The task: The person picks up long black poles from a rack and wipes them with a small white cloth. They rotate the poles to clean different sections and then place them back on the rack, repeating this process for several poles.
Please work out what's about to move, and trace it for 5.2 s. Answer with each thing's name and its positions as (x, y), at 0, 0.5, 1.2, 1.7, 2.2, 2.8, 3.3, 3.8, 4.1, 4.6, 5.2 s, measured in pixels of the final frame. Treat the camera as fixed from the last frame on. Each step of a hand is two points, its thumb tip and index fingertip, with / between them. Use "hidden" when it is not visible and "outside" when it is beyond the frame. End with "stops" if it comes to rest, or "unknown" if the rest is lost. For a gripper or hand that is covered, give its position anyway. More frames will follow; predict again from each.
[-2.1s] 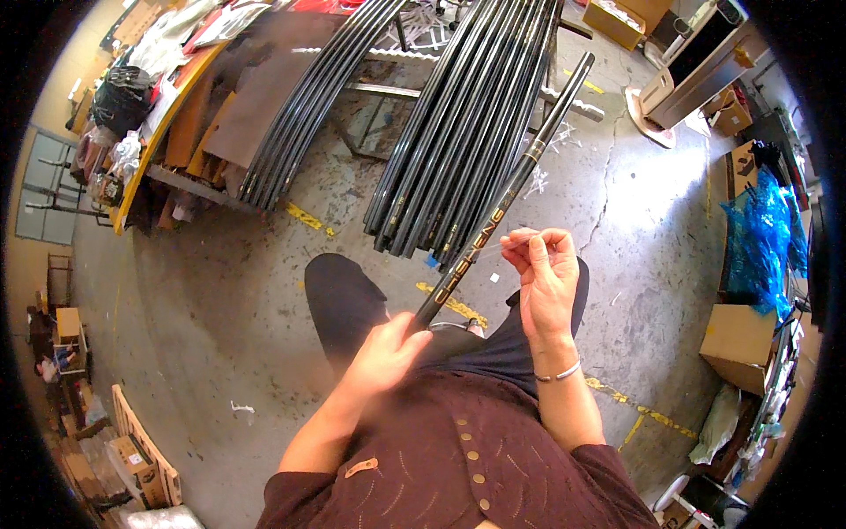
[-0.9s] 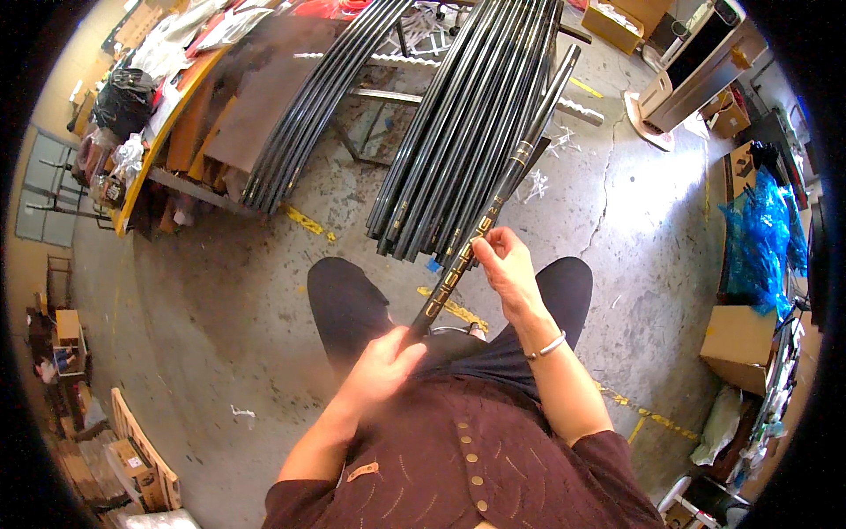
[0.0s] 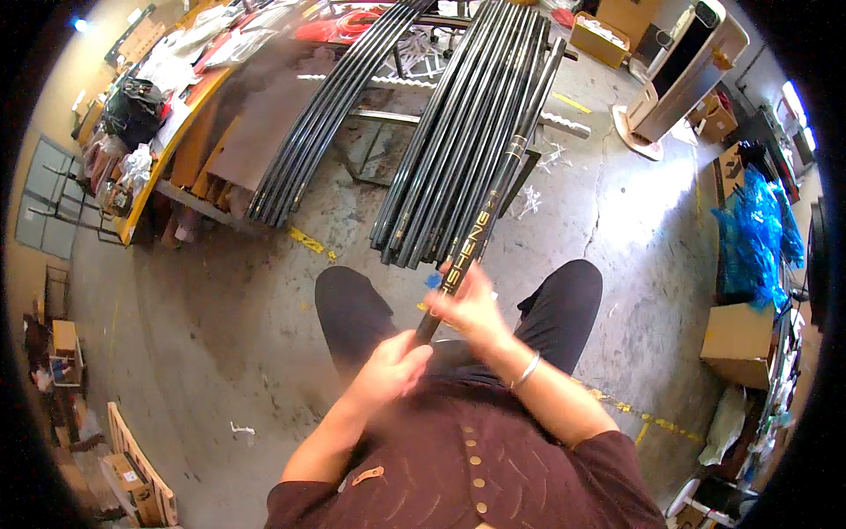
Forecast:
black pole with gold lettering: (453, 279) (474, 261) (484, 259) (465, 258) (460, 254) (452, 259) (460, 252) (461, 255) (470, 254) (480, 246) (487, 250)
left hand: (430, 348)/(428, 356) (434, 344)/(429, 344) (435, 342)/(425, 333) (426, 341)/(415, 332) (427, 338)/(425, 340) (427, 342)/(423, 344) (429, 331)/(418, 326) (430, 326)/(419, 318) (427, 335)/(417, 329) (430, 334)/(409, 298) (357, 397)/(339, 374)
right hand: (430, 294)/(447, 268) (460, 260)/(477, 238) (502, 200)/(513, 190) (484, 202)/(494, 188) (465, 205)/(480, 184) (439, 255)/(451, 227) (432, 269)/(448, 245) (423, 286)/(442, 252) (467, 217)/(483, 200) (427, 287)/(439, 293) (488, 217)/(499, 235)

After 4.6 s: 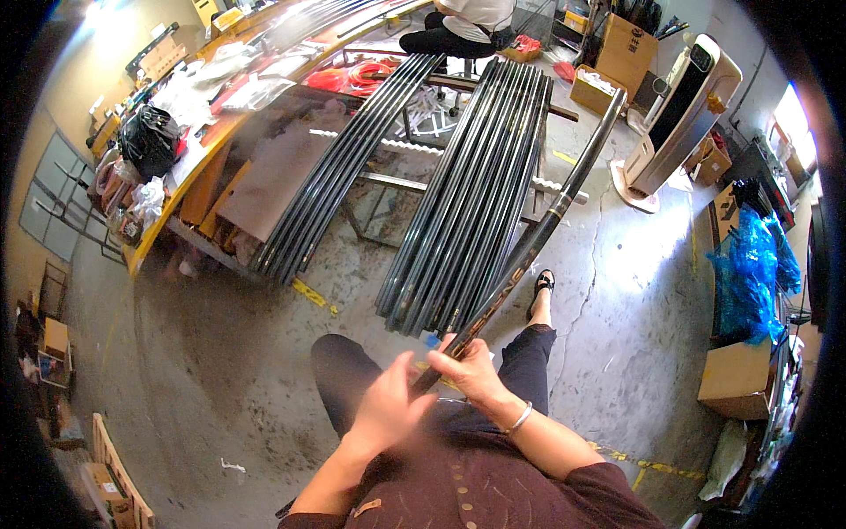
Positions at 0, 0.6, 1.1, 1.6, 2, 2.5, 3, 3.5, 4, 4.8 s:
black pole with gold lettering: (480, 319) (486, 323) (489, 309) (478, 310) (480, 304) (489, 308) (461, 195) (442, 164) stops
left hand: (431, 398)/(412, 365) (357, 450)/(340, 428) (361, 441)/(345, 437) (357, 439)/(341, 438) (357, 438)/(340, 437) (353, 427)/(338, 425) (389, 337)/(373, 328) (423, 209)/(408, 208) (428, 205)/(412, 204) (435, 218)/(419, 211)
right hand: (430, 356)/(440, 362) (489, 294)/(499, 310) (513, 266)/(521, 258) (472, 299)/(484, 278) (512, 255)/(519, 246) (538, 247)/(543, 241) (548, 331)/(546, 334) (537, 340)/(541, 345) (526, 340)/(534, 343) (525, 340)/(532, 344)

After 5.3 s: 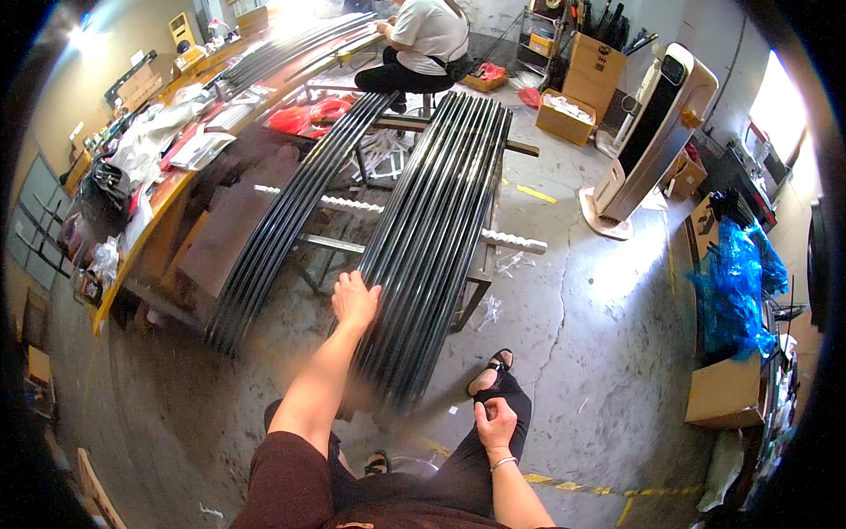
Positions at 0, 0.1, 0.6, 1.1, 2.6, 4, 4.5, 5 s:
black pole with gold lettering: (387, 227) (371, 257) (371, 257) (371, 257) hidden hidden hidden hidden
black pole with gold lettering: (311, 216) (311, 216) (311, 216) (315, 217) (460, 346) (418, 377) (413, 383) (412, 388)
left hand: (377, 289)/(358, 276) (375, 288)/(355, 275) (263, 331)/(247, 321) (263, 329)/(257, 320) (295, 498)/(290, 481) (340, 505)/(335, 492) (342, 509)/(335, 498) (337, 514)/(334, 505)
right hand: (479, 404)/(488, 408) (479, 405)/(489, 407) (488, 405)/(496, 409) (488, 404)/(496, 410) (503, 292)/(495, 300) (465, 315)/(474, 309) (418, 368)/(426, 352) (442, 356)/(449, 343)

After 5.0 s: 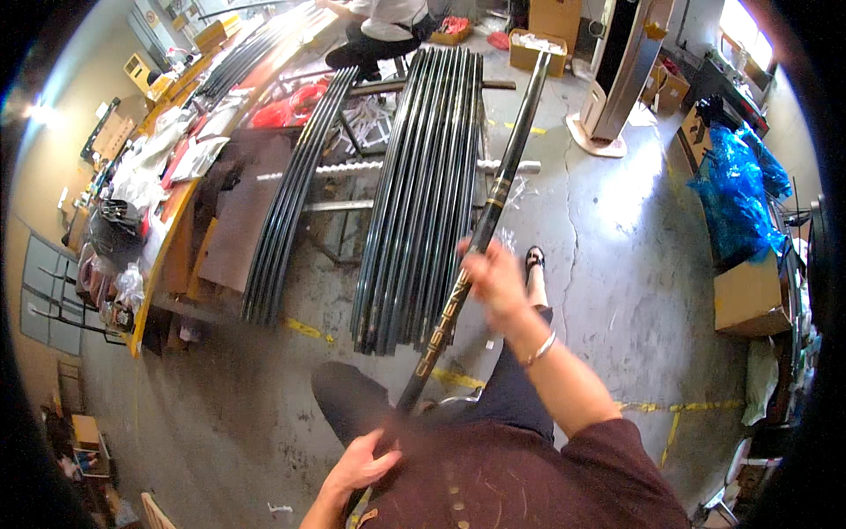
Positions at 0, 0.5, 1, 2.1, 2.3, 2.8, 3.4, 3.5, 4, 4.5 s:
left hand: (398, 456)/(394, 450) (397, 458)/(394, 453) (400, 453)/(393, 445) (407, 441)/(398, 434) stops
right hand: (464, 264)/(467, 253) (476, 255)/(475, 239) (468, 268)/(470, 256) (436, 315)/(437, 302) (458, 273)/(460, 261) (432, 324)/(432, 308) (423, 350)/(424, 328) (430, 330)/(432, 308) (431, 336)/(430, 314) (423, 352)/(426, 328)

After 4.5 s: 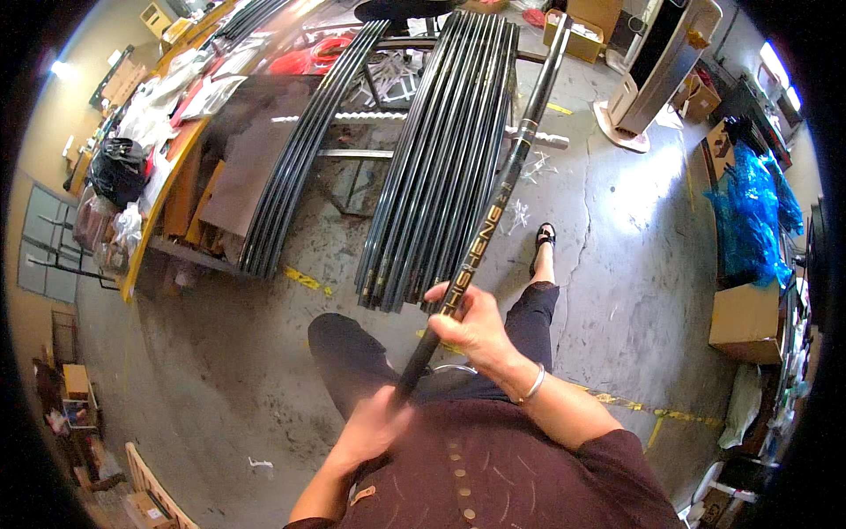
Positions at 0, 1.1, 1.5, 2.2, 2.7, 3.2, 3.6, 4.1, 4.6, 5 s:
black pole with gold lettering: (457, 288) (454, 290) (451, 287) (455, 288) (462, 289) (465, 290) (466, 291) (461, 297) (452, 301) (442, 297)
left hand: (407, 410)/(398, 404) (400, 410)/(391, 406) (400, 413)/(393, 408) (402, 413)/(393, 409) (405, 413)/(397, 409) (404, 415)/(397, 411) (406, 418)/(397, 408) (400, 421)/(390, 413) (392, 426)/(384, 421) (389, 422)/(380, 418)
right hand: (435, 311)/(439, 286) (457, 283)/(482, 244) (468, 281)/(476, 272) (472, 276)/(481, 270) (484, 266)/(491, 264) (491, 254)/(500, 252) (497, 241)/(507, 242) (508, 223)/(515, 226) (537, 202)/(539, 206) (488, 259)/(485, 221)

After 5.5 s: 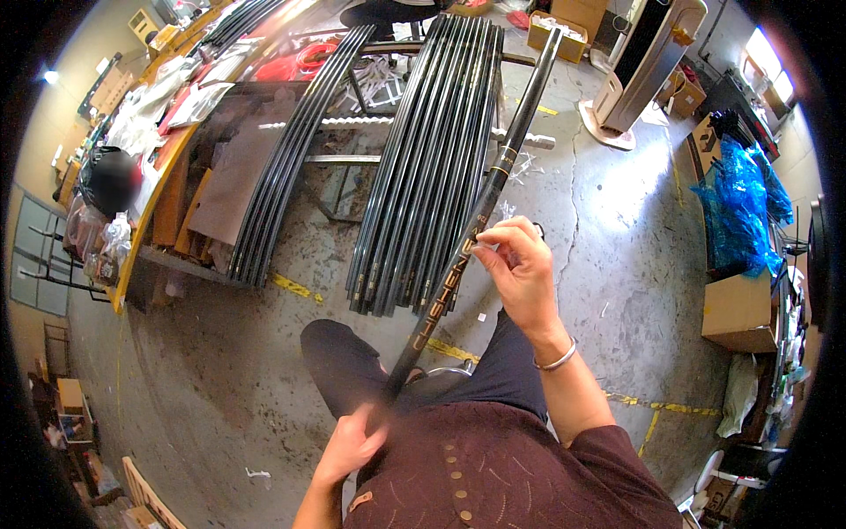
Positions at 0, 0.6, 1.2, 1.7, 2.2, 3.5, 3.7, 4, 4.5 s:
black pole with gold lettering: (438, 303) (449, 303) (453, 309) (453, 312) (459, 318) (433, 303) (449, 304) (447, 290) (457, 287)
left hand: (386, 425)/(374, 422) (389, 427)/(380, 423) (391, 428)/(382, 424) (390, 432)/(383, 423) (393, 434)/(385, 424) (386, 426)/(379, 418) (390, 431)/(383, 422) (401, 421)/(394, 416) (402, 419)/(389, 409)
right hand: (480, 250)/(484, 239) (495, 228)/(503, 226) (523, 205)/(527, 208) (538, 188)/(542, 190) (568, 191)/(568, 190) (429, 277)/(441, 260) (470, 219)/(481, 209) (453, 265)/(455, 259) (455, 311)/(464, 268)

